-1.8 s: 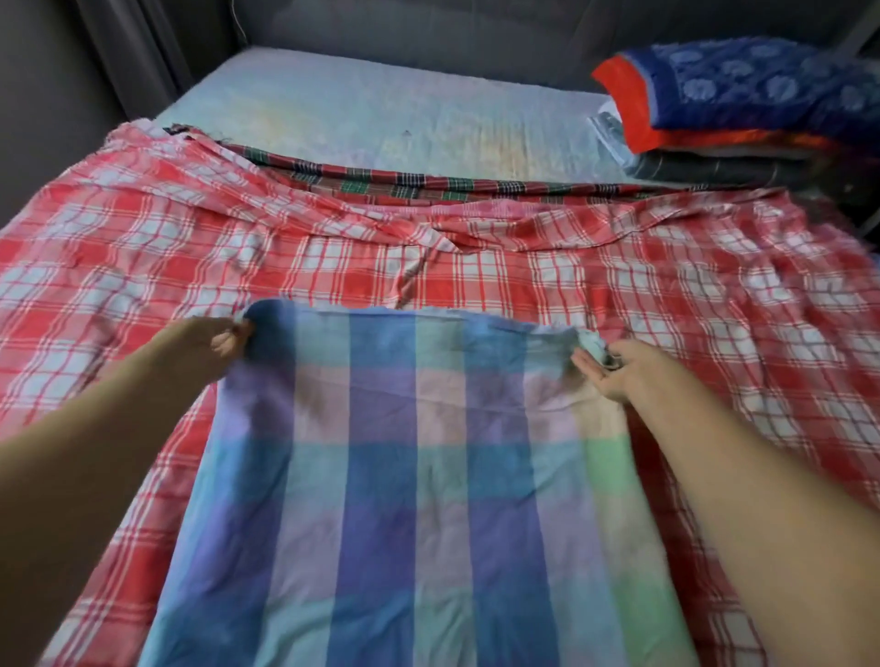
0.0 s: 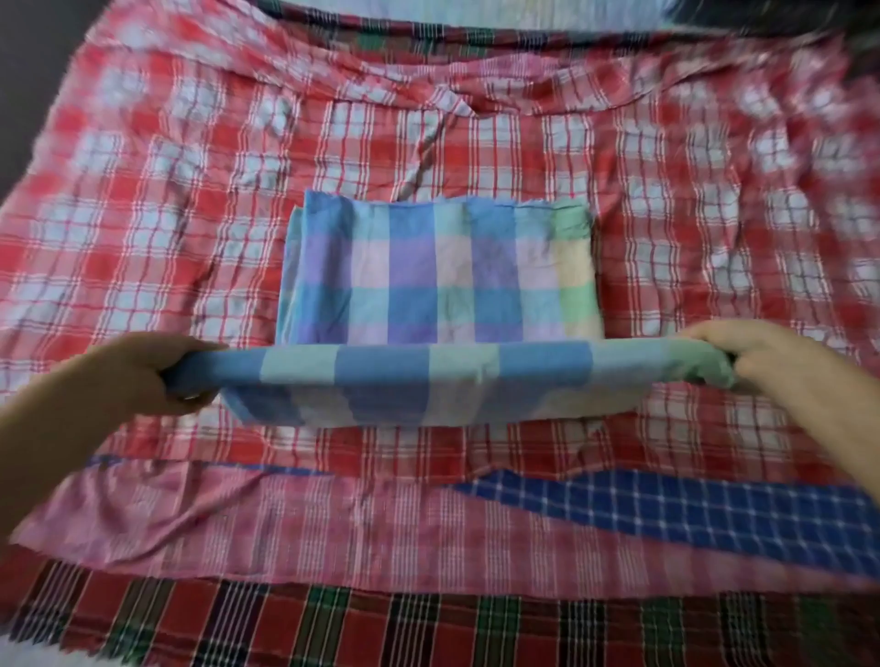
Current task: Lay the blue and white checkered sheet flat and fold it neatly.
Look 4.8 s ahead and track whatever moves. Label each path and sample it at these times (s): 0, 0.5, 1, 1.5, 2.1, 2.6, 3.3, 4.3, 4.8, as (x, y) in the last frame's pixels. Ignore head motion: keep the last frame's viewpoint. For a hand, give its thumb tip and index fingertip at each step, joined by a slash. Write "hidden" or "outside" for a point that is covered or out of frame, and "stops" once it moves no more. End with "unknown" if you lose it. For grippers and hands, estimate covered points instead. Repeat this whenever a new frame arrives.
pastel blue checkered sheet: (443, 337) (446, 306) (443, 308) (437, 305) (438, 286) (432, 284) (397, 280) (390, 304) (389, 299)
right hand: (673, 351)/(666, 359) (608, 208)/(595, 203) (448, 217)/(452, 194) (560, 244)/(574, 223) (566, 296)/(592, 338) (483, 252)/(512, 224) (318, 332)/(304, 309) (387, 171)/(389, 183) (409, 187)/(430, 174)

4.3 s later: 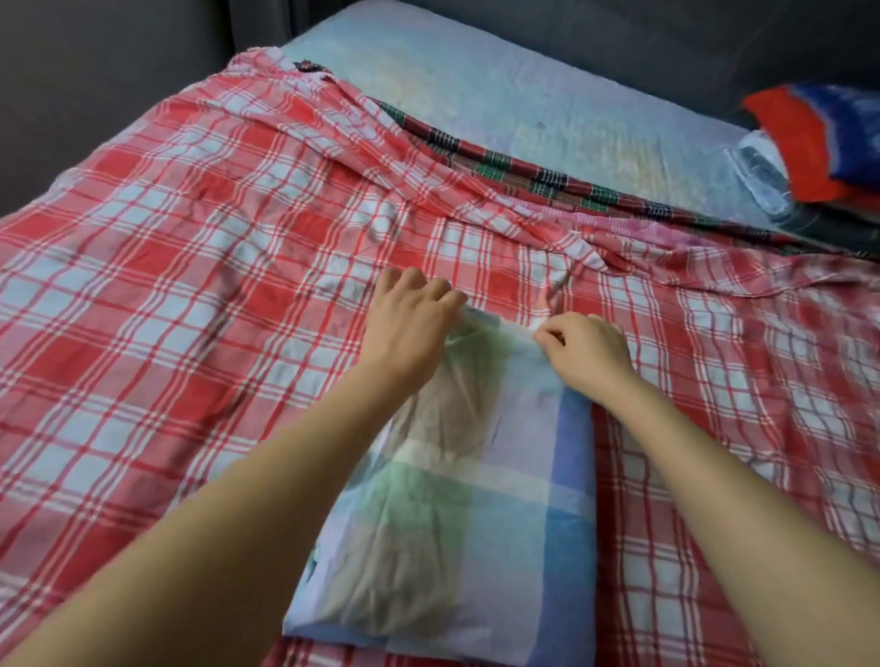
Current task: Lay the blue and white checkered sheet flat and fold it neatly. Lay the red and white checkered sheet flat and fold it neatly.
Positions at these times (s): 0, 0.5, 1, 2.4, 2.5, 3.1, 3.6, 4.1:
pastel blue checkered sheet: (461, 488) (463, 479) (462, 509) outside outside outside outside outside
red and white checkered sheet: (633, 468) (633, 468) (633, 468) (633, 468) (633, 468) (633, 468) (633, 468) (187, 415)
left hand: (449, 322)/(444, 319) (411, 319)/(401, 303) (318, 534)/(254, 530) unknown
right hand: (540, 331)/(535, 345) (565, 358)/(590, 346) (525, 539)/(552, 555) unknown

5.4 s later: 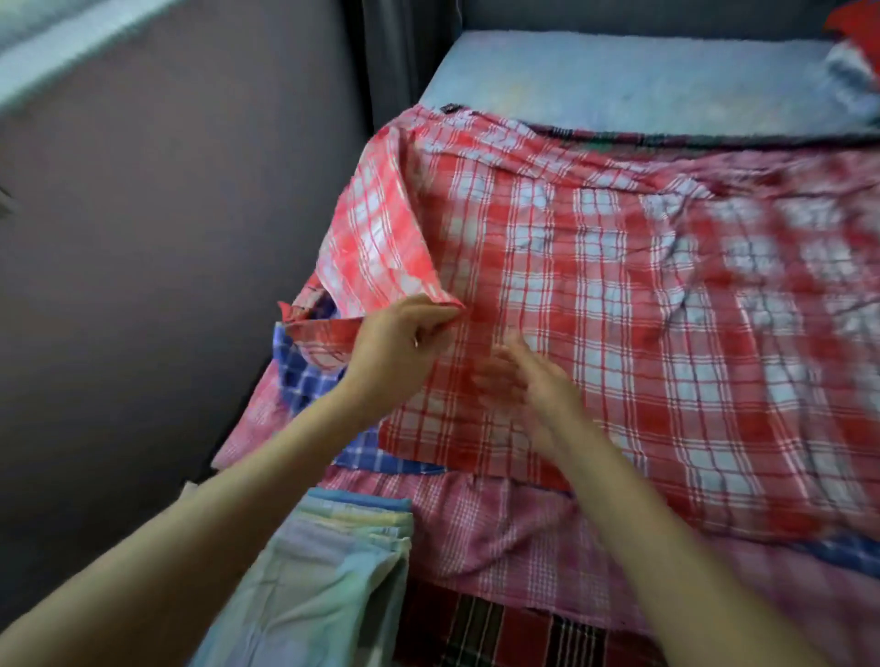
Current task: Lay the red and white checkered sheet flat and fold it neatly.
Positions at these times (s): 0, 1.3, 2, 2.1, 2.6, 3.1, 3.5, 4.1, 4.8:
red and white checkered sheet: (646, 316) outside outside outside outside outside outside hidden hidden
left hand: (451, 334)/(456, 315) (718, 396)/(705, 402) unknown
right hand: (499, 338)/(483, 355) outside outside outside outside outside outside unknown

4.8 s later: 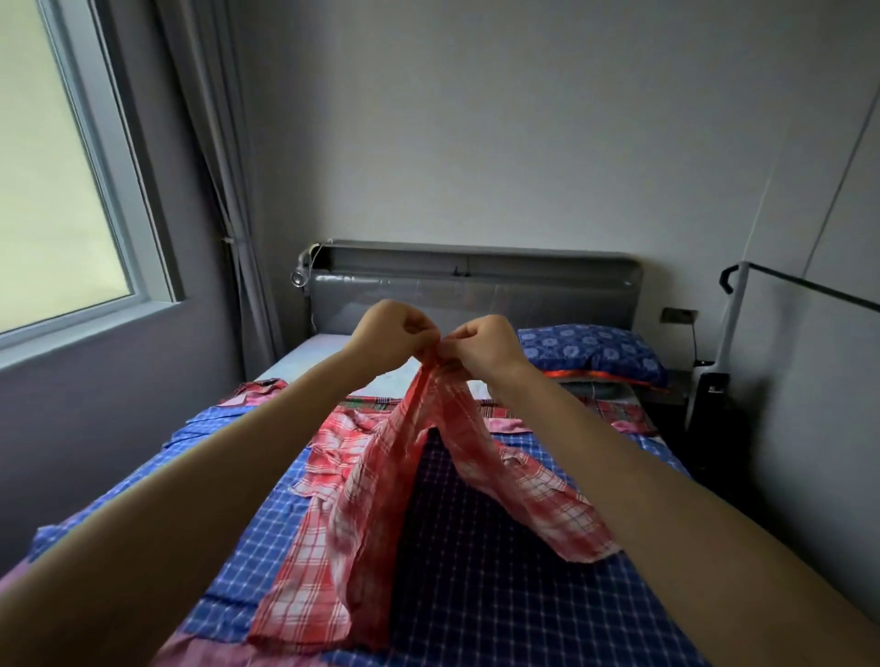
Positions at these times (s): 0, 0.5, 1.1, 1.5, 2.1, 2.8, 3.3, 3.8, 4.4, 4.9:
red and white checkered sheet: (406, 474) (433, 456) (458, 450) (438, 451) (418, 447) (444, 415) (466, 425) (472, 424) (448, 581) (456, 550)
left hand: (433, 336)/(436, 344) (453, 329)/(450, 340) (477, 361)/(479, 356) (450, 361)/(438, 352) (422, 384)/(412, 375) (390, 413)/(391, 413) (428, 434)/(418, 415) (377, 389)/(374, 396) (426, 434)/(423, 429) (405, 439)/(402, 438)
right hand: (431, 353)/(441, 361) (467, 356)/(454, 355) (470, 355)/(482, 349) (452, 342)/(457, 360) (423, 308)/(427, 324) (480, 207)/(473, 223) (489, 197)/(486, 215) (598, 229)/(595, 247) (424, 445)/(440, 463) (422, 355)/(424, 363)

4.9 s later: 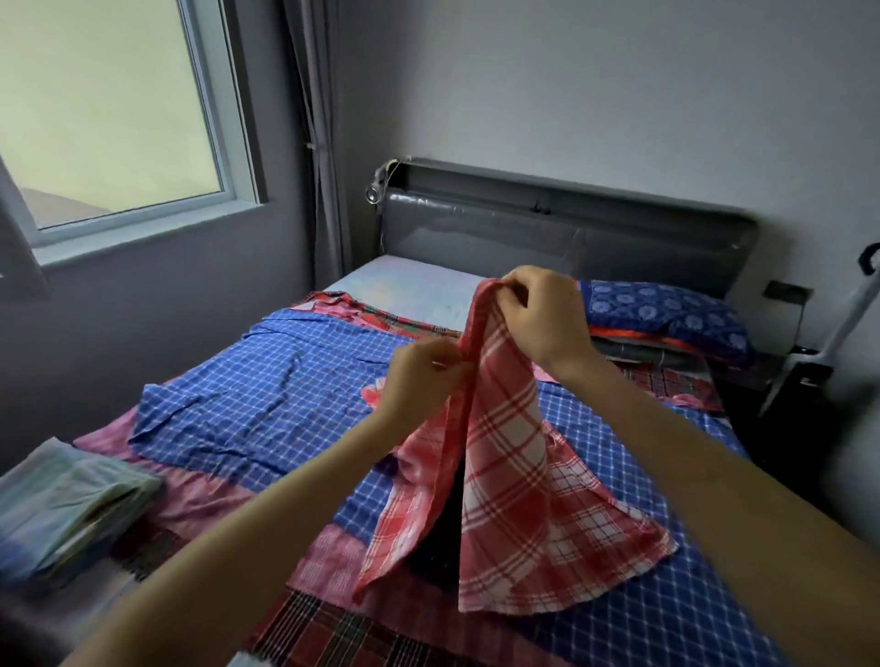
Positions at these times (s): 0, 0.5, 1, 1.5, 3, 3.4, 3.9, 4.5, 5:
red and white checkered sheet: (502, 481) (537, 435) (537, 406) (411, 364) (447, 158) (351, 302) (316, 451) (355, 489) (400, 525)
left hand: (467, 367)/(464, 366) (503, 369)/(510, 360) (434, 311)/(434, 315) (291, 223)/(298, 194) (276, 13)/(284, 1) (240, 272)/(229, 271) (166, 509)/(159, 510) (308, 584)/(316, 586) (479, 603)/(484, 612)
right hand: (500, 284)/(500, 293) (543, 176)/(536, 185) (603, 228)/(591, 239) (443, 177)/(451, 192) (589, 50)/(604, 52) (510, 363)/(504, 351) (436, 633)/(441, 644) outside outside

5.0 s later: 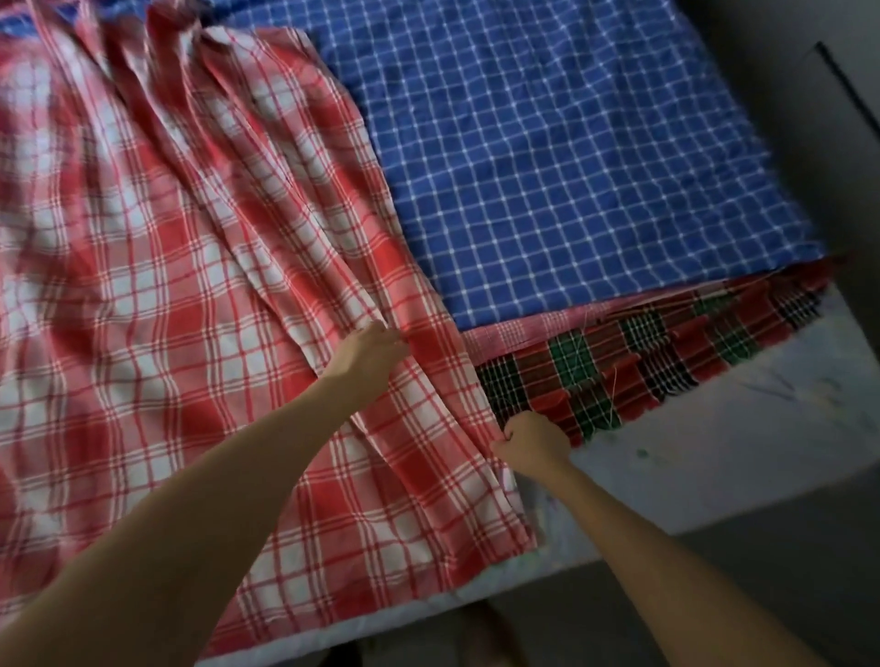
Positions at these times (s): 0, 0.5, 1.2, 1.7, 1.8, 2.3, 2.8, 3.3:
red and white checkered sheet: (206, 344) (239, 326) (205, 277) (148, 198) (148, 189) (141, 140) (144, 133) (136, 91)
left hand: (391, 350)/(405, 349) (401, 315)/(407, 320) (365, 234)/(381, 229) (301, 173)/(320, 178) (311, 187)/(322, 189) (284, 135)/(301, 138) (305, 105)/(315, 111) (259, 50)/(271, 54)
right hand: (501, 439)/(518, 446) (490, 475)/(514, 476) (453, 299)/(466, 309) (338, 205)/(356, 205) (331, 205)/(337, 204) (351, 163)/(349, 146) (374, 103)/(371, 112) (298, 43)/(317, 46)

